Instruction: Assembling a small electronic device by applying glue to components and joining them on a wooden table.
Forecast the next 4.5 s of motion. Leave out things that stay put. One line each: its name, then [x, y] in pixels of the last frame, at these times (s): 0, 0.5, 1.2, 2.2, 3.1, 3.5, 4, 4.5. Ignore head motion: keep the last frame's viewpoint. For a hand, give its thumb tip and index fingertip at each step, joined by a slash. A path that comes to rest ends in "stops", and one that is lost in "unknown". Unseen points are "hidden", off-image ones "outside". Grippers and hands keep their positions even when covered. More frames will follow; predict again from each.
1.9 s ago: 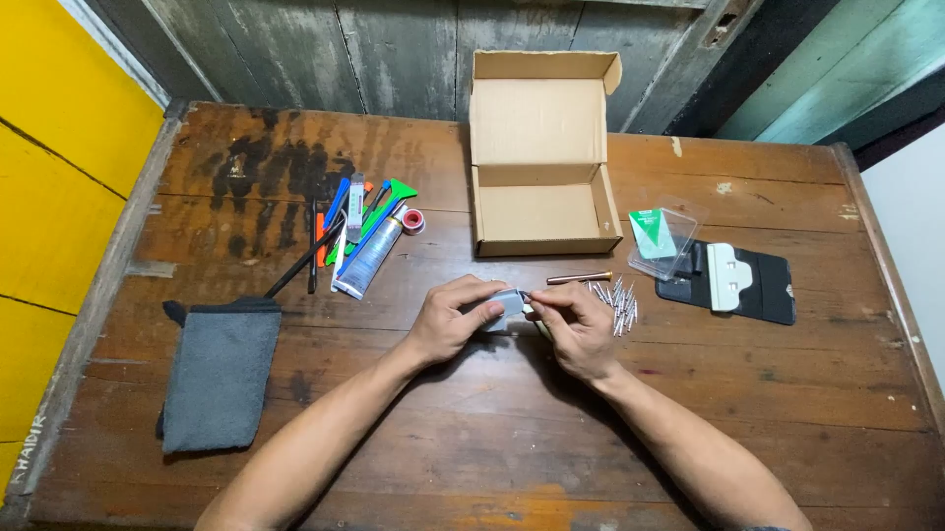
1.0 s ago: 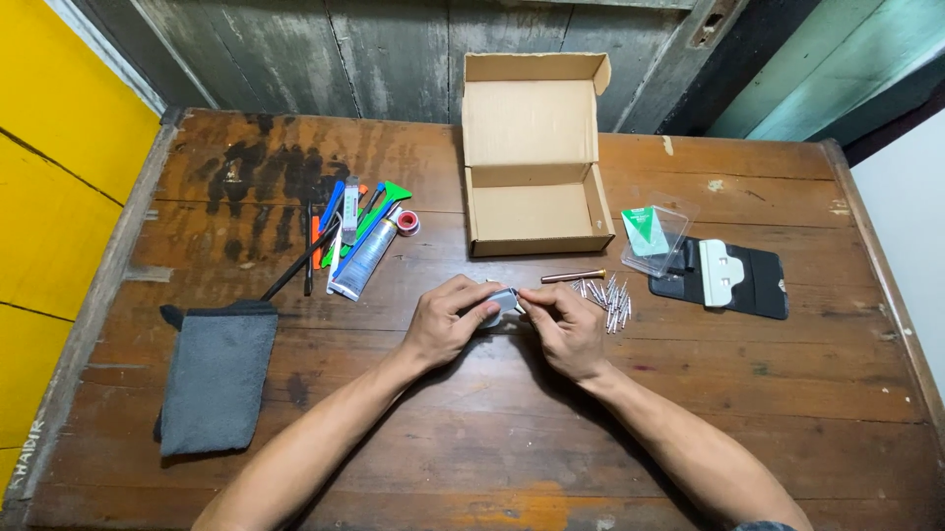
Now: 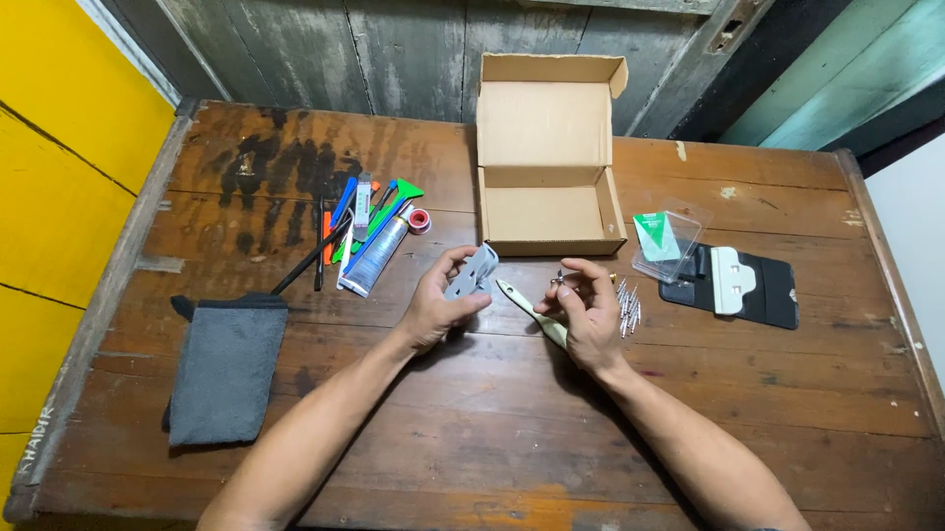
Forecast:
gray plastic clip: [472, 274] [478, 280] [482, 276] [459, 265] [425, 271] stops
clear plastic case: [667, 246] [667, 246] [667, 246] [702, 264] [517, 288] [509, 294] [518, 304] [527, 302]
small metal pin: [560, 274] [559, 279] [598, 248] [742, 224] [582, 271] [532, 292] [521, 300] [524, 301]
left hand: [490, 299]/[477, 248] [475, 291]/[490, 260] [477, 296]/[480, 255] [486, 295]/[483, 262] [482, 282]/[482, 226] [506, 322]/[498, 239] [520, 335]/[512, 260] [523, 338]/[512, 260]
right hand: [562, 286]/[566, 261] [575, 280]/[566, 264] [592, 264]/[587, 250] [721, 228]/[724, 213] [580, 285]/[573, 255] [545, 288]/[541, 288] [543, 301]/[540, 294] [544, 301]/[541, 291]

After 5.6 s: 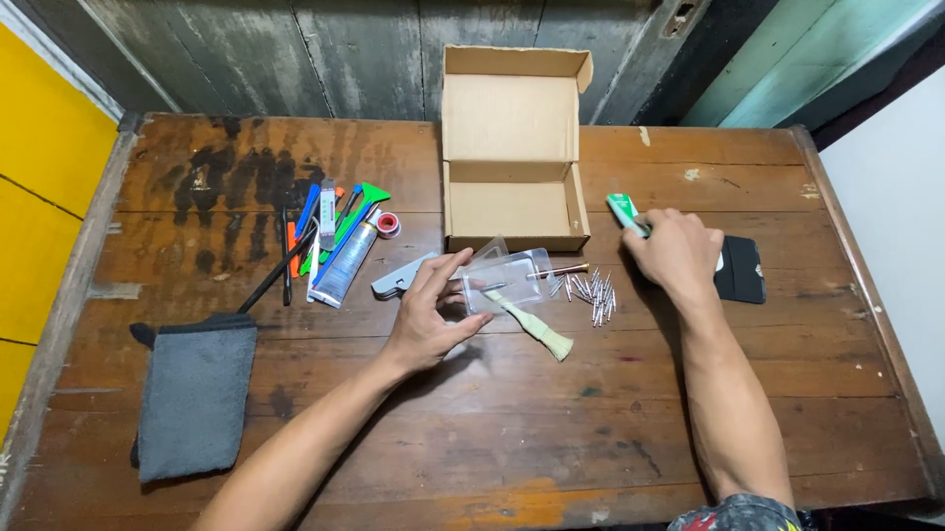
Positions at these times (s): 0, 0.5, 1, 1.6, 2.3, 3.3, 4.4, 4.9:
clear plastic case: [505, 279] [506, 280] [504, 281] [502, 278] [495, 279] [504, 299] [501, 303] [509, 294]
green paper card: [625, 212] [611, 204] [565, 241] [550, 251] [498, 281] [503, 301] [499, 306] [507, 299]
left hand: [488, 317]/[469, 248] [489, 318]/[468, 249] [489, 317]/[469, 249] [491, 319]/[465, 250] [493, 321]/[465, 250] [503, 327]/[485, 264] [474, 294]/[480, 284] [485, 307]/[482, 293]
right hand: [625, 230]/[638, 225] [619, 234]/[642, 161] [596, 250]/[585, 207] [563, 260]/[555, 259] [522, 300]/[517, 289] [532, 284]/[529, 254] [528, 292]/[525, 277] [532, 284]/[531, 264]

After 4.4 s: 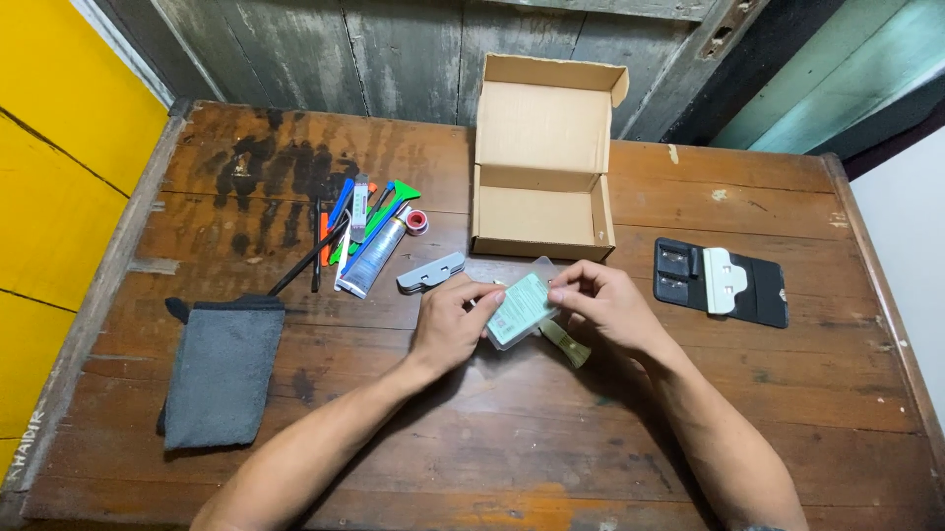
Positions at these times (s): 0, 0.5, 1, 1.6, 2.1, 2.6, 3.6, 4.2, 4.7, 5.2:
gray plastic clip: [431, 273] [431, 273] [431, 273] [431, 273] [431, 273] [431, 273] [470, 302] [515, 310] stops
clear plastic case: [523, 305] [531, 298] [531, 287] [439, 201] [450, 197] stops
green paper card: [521, 308] [529, 302] [528, 290] [439, 206] [450, 198] stops
cream paintbrush: [554, 332] [554, 332] [554, 332] [554, 332] [554, 332] [554, 332] [543, 318] [588, 291] [590, 309] [650, 287]
left hand: [499, 294]/[505, 286] [507, 308]/[505, 294] [507, 298]/[512, 294] [418, 215]/[421, 217] [437, 201]/[430, 207] [442, 207]/[426, 203] [461, 292]/[460, 279] [502, 313]/[500, 282] [499, 311]/[499, 280] [495, 320]/[512, 303]
right hand: [551, 296]/[549, 282] [555, 289]/[556, 270] [549, 290]/[555, 272] [734, 450]/[685, 433] unknown

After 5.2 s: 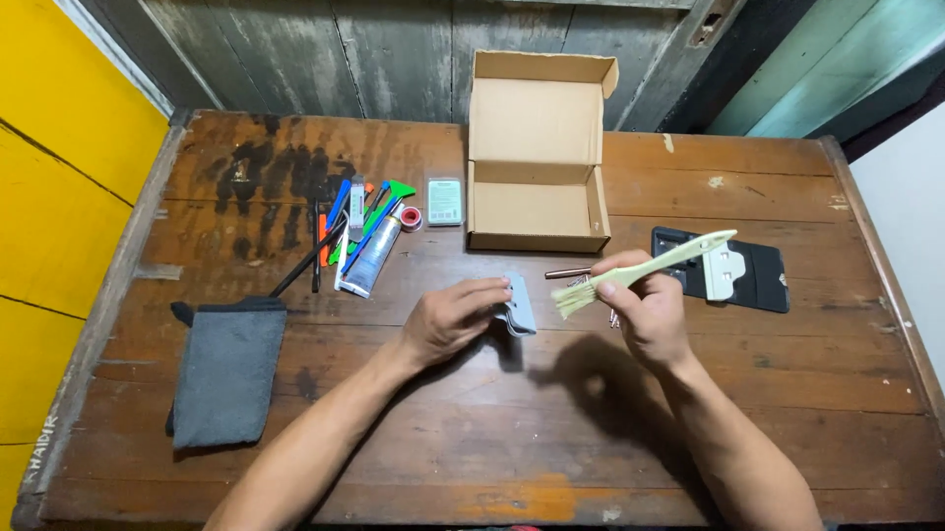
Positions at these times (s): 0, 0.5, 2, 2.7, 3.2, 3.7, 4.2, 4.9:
gray plastic clip: [517, 302] [523, 315] [512, 278] [522, 295] [521, 294] [523, 296] stops
white plastic clip: [722, 271] [722, 271] [654, 252] [535, 280] stops
cream paintbrush: [641, 270] [582, 266] [551, 340] stops
left hand: [494, 311]/[510, 294] [504, 316]/[521, 302] [495, 295]/[491, 267] [503, 303]/[499, 276] stops
right hand: [588, 295]/[583, 277] [555, 288]/[552, 273] [670, 253]/[676, 253] [546, 302]/[555, 273] stops

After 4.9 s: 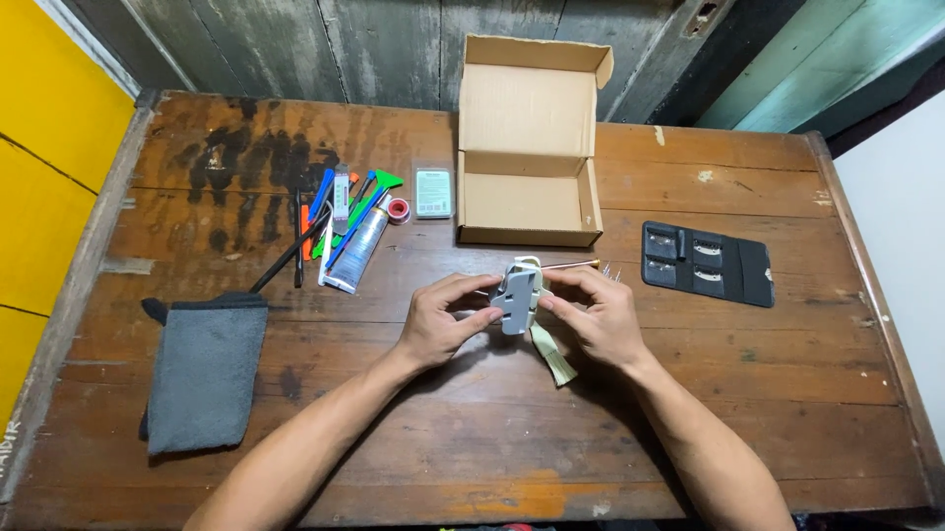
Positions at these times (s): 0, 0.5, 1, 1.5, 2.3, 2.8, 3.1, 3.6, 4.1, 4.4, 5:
gray plastic clip: [515, 302] [514, 302] [515, 302] [515, 301] [514, 301] [511, 295] [508, 307] [501, 317] [499, 312] [500, 315] [473, 280]
white plastic clip: [534, 285] [535, 284] [536, 285] [536, 284] [535, 284] [533, 293] [533, 303] [524, 311] [522, 308] [523, 310] [494, 269]
left hand: [500, 310]/[496, 274] [500, 309]/[496, 274] [501, 310]/[497, 274] [500, 308]/[496, 274] [500, 310]/[496, 274] [496, 299]/[489, 266] [522, 366]/[501, 255] [519, 367]/[510, 271] [515, 356]/[503, 261] [515, 358]/[505, 267] [500, 320]/[473, 231]
right hand: [540, 299]/[543, 271] [541, 297]/[542, 271] [541, 297]/[543, 271] [541, 296]/[542, 271] [541, 300]/[545, 267] [542, 295]/[538, 277] [538, 299]/[535, 286] [528, 312]/[524, 291] [531, 309]/[529, 296] [530, 310]/[530, 301] [505, 267]/[500, 250]

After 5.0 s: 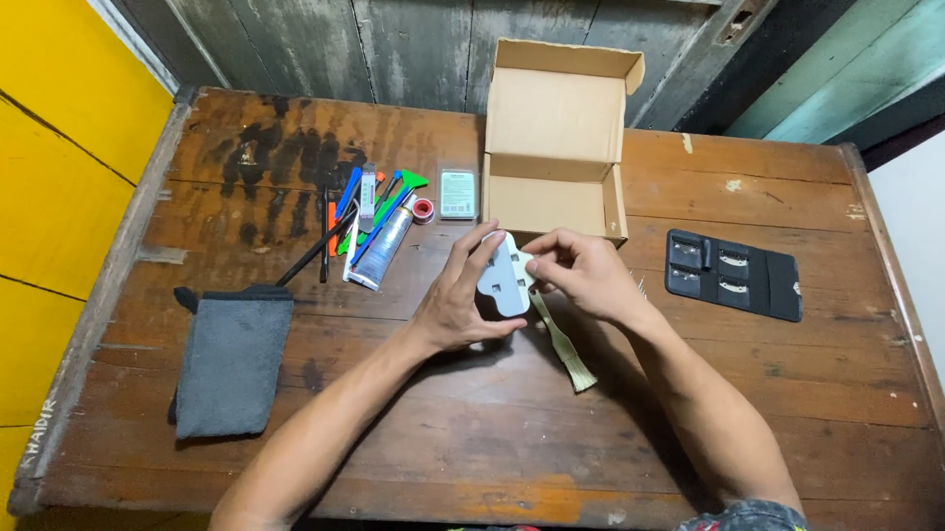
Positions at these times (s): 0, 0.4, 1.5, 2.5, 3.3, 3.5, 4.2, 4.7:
gray plastic clip: [501, 280] [497, 279] [527, 221] [509, 197] [506, 197] [506, 196] [510, 196] [513, 193]
white plastic clip: [521, 270] [518, 269] [551, 219] [529, 196] [524, 197] [524, 196] [517, 179] [519, 174]
left hand: [526, 321]/[503, 232] [521, 316]/[505, 240] [497, 278]/[472, 217] [498, 293]/[479, 226] [497, 292]/[478, 225] [496, 293]/[478, 225] [494, 295]/[491, 231] [494, 295]/[490, 231]
right hand: [532, 269]/[528, 251] [530, 266]/[525, 249] [563, 221]/[563, 202] [537, 201]/[532, 192] [534, 201]/[530, 188] [533, 201]/[529, 188] [530, 179]/[519, 166] [520, 209]/[520, 187]

